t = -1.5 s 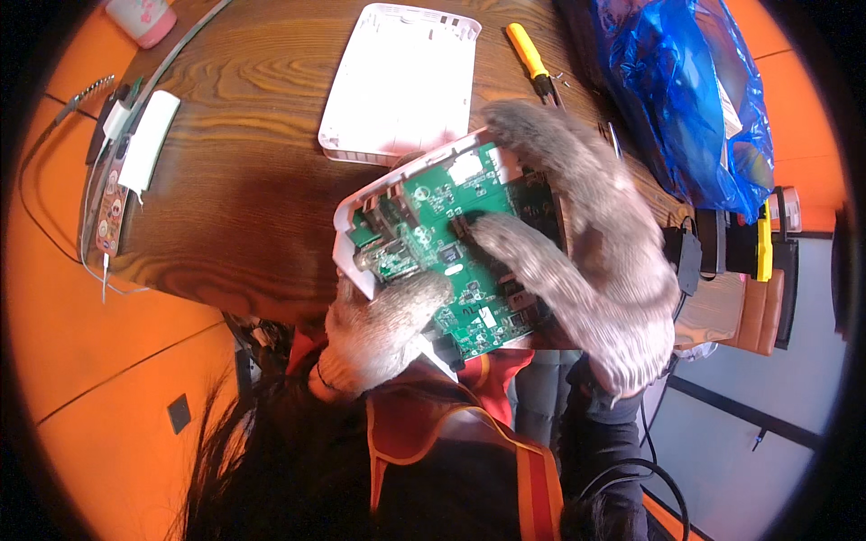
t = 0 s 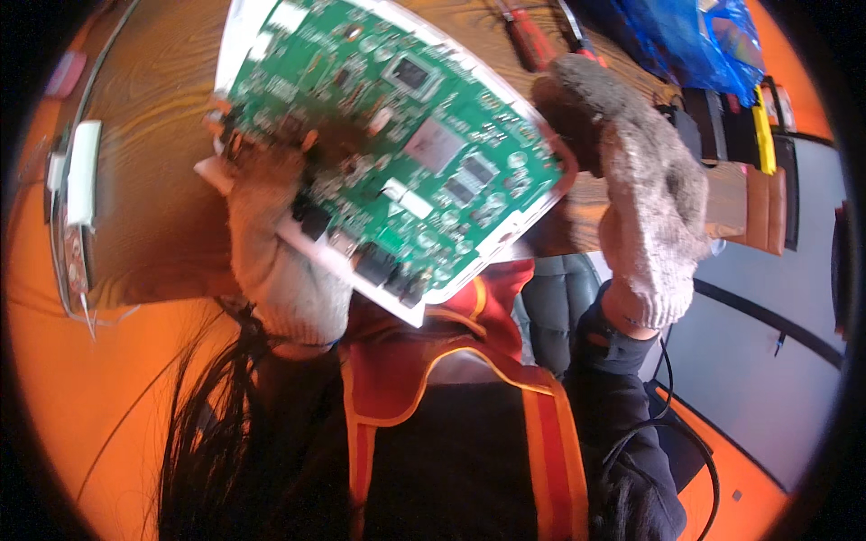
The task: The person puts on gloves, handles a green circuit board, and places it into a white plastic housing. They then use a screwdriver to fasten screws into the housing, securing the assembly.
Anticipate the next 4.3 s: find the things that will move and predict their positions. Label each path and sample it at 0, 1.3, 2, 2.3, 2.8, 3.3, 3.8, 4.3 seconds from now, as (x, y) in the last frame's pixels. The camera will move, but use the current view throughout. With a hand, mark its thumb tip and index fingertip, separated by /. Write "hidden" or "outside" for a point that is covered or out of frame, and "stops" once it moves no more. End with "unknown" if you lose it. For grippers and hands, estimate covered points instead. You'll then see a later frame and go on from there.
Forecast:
green circuit board: (386, 146) (412, 105) (407, 145) (421, 137) (387, 161) (397, 154) (365, 117) (350, 119)
white vented housing base: (386, 162) (410, 166) (386, 190) (413, 141) (390, 139) (385, 140) (365, 117) (349, 125)
left hand: (261, 169)/(268, 125) (199, 219)/(278, 70) (160, 237)/(281, 92) (209, 193)/(245, 97) (280, 212)/(244, 159) (196, 226)/(202, 167) (218, 178)/(213, 137) (220, 160)/(233, 128)
right hand: (657, 152)/(641, 76) (532, 164)/(521, 127) (528, 163)/(520, 131) (626, 134)/(627, 60) (536, 111)/(556, 53) (563, 127)/(547, 81) (499, 101)/(488, 44) (462, 106)/(481, 29)

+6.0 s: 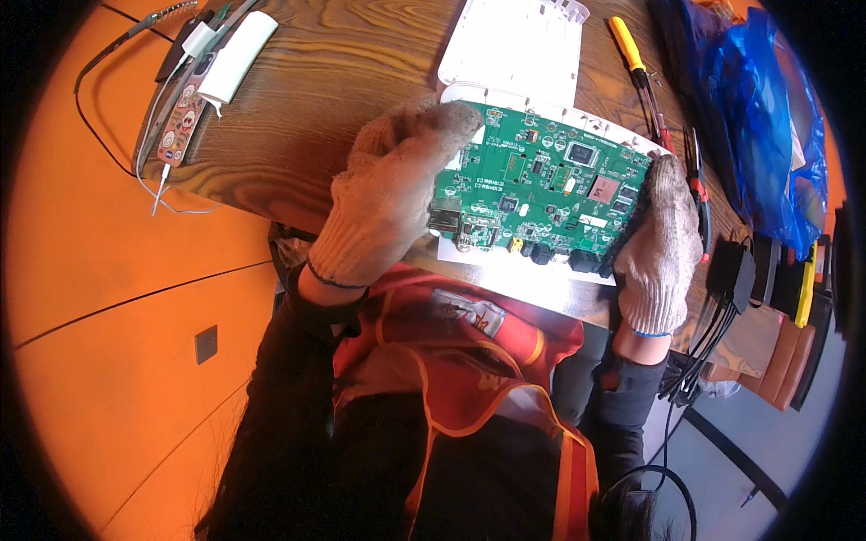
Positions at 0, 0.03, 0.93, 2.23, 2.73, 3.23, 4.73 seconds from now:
green circuit board: (541, 187) (542, 188) (569, 171) (510, 210) (511, 198) (510, 208) (510, 208)
white vented housing base: (541, 192) (542, 193) (569, 182) (530, 216) (533, 205) (497, 257) (497, 257)
left hand: (460, 143)/(474, 117) (459, 145)/(475, 117) (477, 152)/(482, 134) (454, 188)/(472, 161) (448, 170)/(441, 168) (470, 178)/(488, 124) (497, 95)/(512, 3)
right hand: (665, 174)/(645, 153) (666, 175)/(646, 154) (645, 260)/(653, 215) (622, 284)/(623, 244) (623, 167)/(629, 140) (548, 280)/(545, 182) (593, 111)/(588, 50)

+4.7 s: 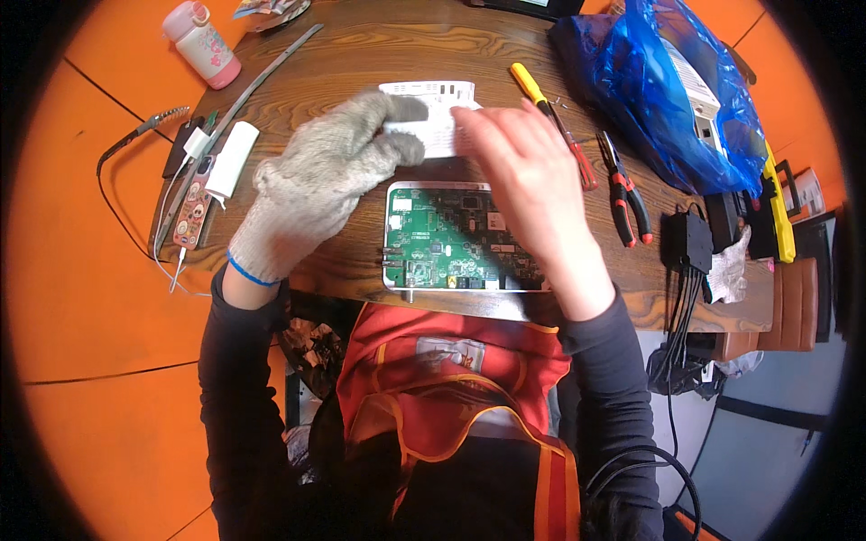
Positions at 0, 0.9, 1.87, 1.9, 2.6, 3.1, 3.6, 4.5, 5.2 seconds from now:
white housing cover with blue label: (428, 119) (465, 174) (497, 195) (496, 195) (498, 195) (495, 197) (488, 197) (480, 208) (458, 221)
left hand: (406, 165)/(404, 96) (361, 208)/(371, 157) (279, 299)/(280, 273) (282, 299)/(281, 273) (281, 299)/(287, 266) (267, 287)/(292, 259) (265, 275)/(294, 240) (270, 262)/(299, 232) (367, 244)/(361, 203)
right hand: (488, 152)/(465, 110) (530, 269)/(513, 149) (533, 297)/(501, 191) (532, 297)/(500, 190) (531, 293)/(500, 192) (530, 298)/(498, 197) (525, 294)/(502, 191) (520, 311)/(490, 206) (580, 268)/(572, 227)

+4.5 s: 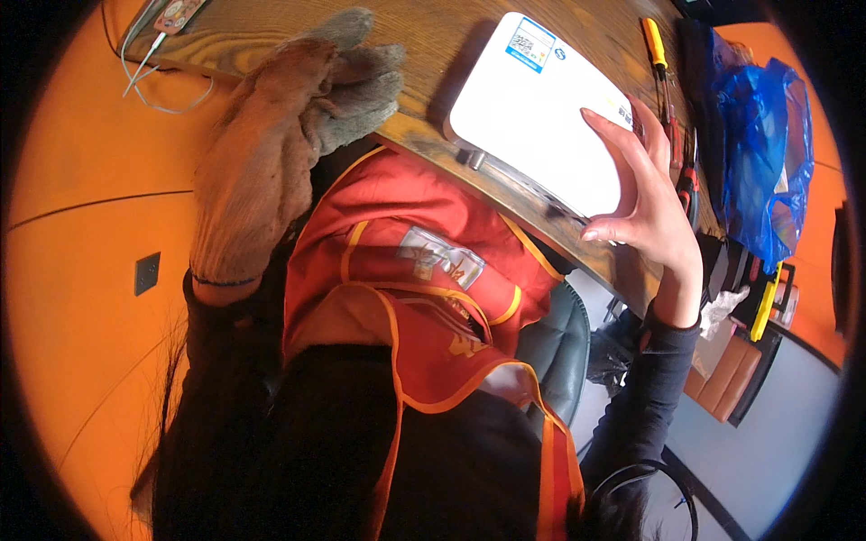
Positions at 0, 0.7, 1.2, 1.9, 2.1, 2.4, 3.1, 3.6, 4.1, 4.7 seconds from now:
white housing cover with blue label: (541, 116) (556, 133) (586, 136) (575, 139) (575, 141) (576, 141) (575, 147) (576, 145) (567, 141) (566, 143)
left hand: (299, 43)/(349, 31) (440, 82)/(452, 34) (470, 73)/(451, 20) (463, 87)/(454, 31) (468, 92)/(456, 37) (477, 100)/(465, 39) (487, 95)/(448, 48) (496, 137)/(476, 56) (472, 139)/(475, 68) (431, 79)/(422, 28)
right hand: (570, 246)/(588, 121) (638, 234)/(645, 191) (627, 267)/(644, 208) (602, 254)/(627, 216) (603, 253)/(630, 216) (600, 251)/(630, 214) (605, 254)/(632, 216) (611, 250)/(636, 212) (604, 252)/(624, 216) (539, 136)/(584, 69)

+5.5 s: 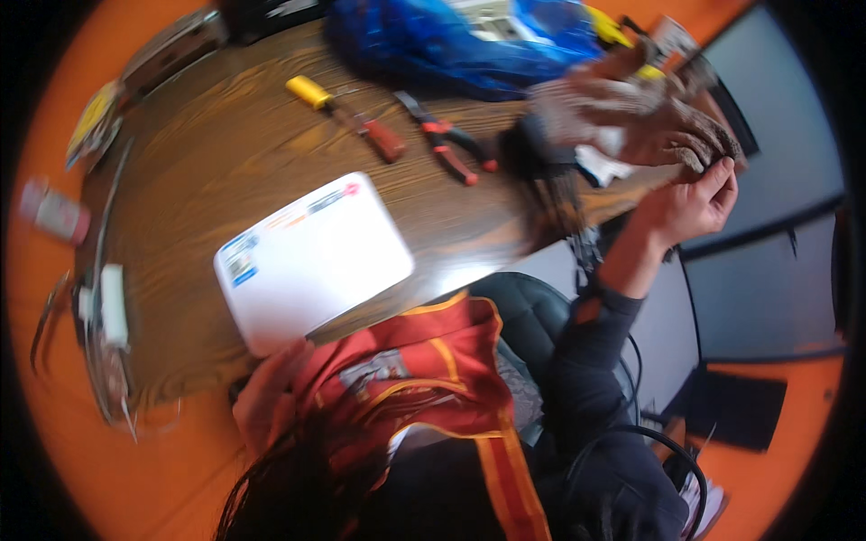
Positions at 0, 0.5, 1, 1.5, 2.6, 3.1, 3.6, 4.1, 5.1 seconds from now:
white vented housing base: hidden hidden (320, 234) (316, 263) (300, 286) (282, 309) (297, 274) (291, 253) (297, 224)
white housing cover with blue label: (314, 260) (310, 264) (332, 274) (326, 300) (303, 332) (294, 379) (313, 347) (328, 324) (323, 277)
left hand: (260, 395)/(250, 345) (273, 319)/(216, 284) (263, 334)/(218, 283) (252, 362)/(219, 314) (259, 341)/(249, 318) (224, 398)/(245, 361) (214, 325)/(216, 268) (267, 329)/(226, 273) (256, 294)/(287, 277)
right hand: (708, 155)/(699, 142) (389, 244)/(403, 212) (421, 276)/(424, 218) (421, 298)/(425, 236) (399, 360)/(403, 220) (355, 342)/(349, 305) (355, 298)/(350, 300) (378, 228)/(372, 205) (383, 179)/(374, 191)

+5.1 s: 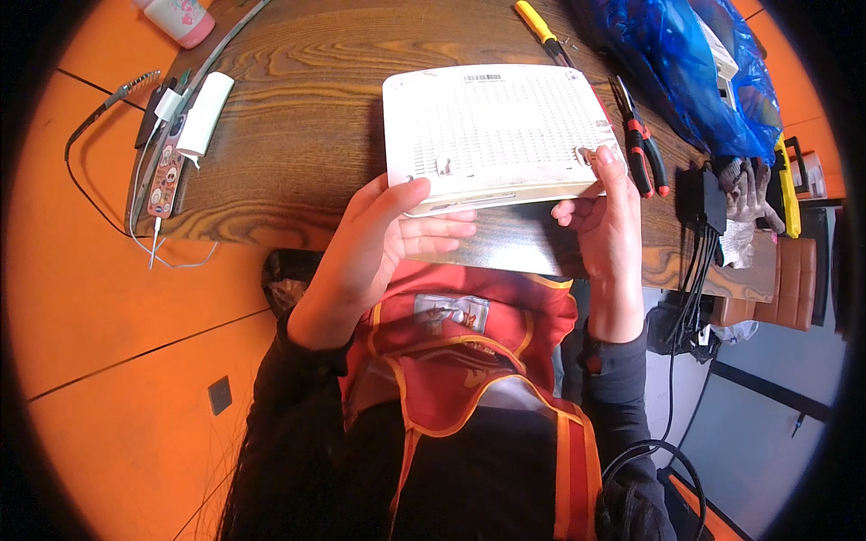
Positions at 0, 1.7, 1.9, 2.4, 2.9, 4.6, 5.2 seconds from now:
white vented housing base: (494, 133) (527, 232) (516, 233) (517, 236) (515, 228) (456, 208) (426, 164)
white housing cover with blue label: (501, 199) (487, 259) (469, 263) (466, 267) (465, 267) hidden hidden
left hand: (416, 175)/(444, 177) (427, 173)/(462, 117) (419, 172)/(456, 126) (407, 180)/(448, 136) (399, 179)/(452, 141) (343, 228)/(361, 151) (288, 214)/(316, 149)
right hand: (602, 146)/(572, 149) (507, 315)/(512, 163) (495, 302)/(493, 179) (496, 299)/(492, 181) (490, 296)/(477, 190) (597, 536)/(627, 537) (536, 200)/(549, 131)

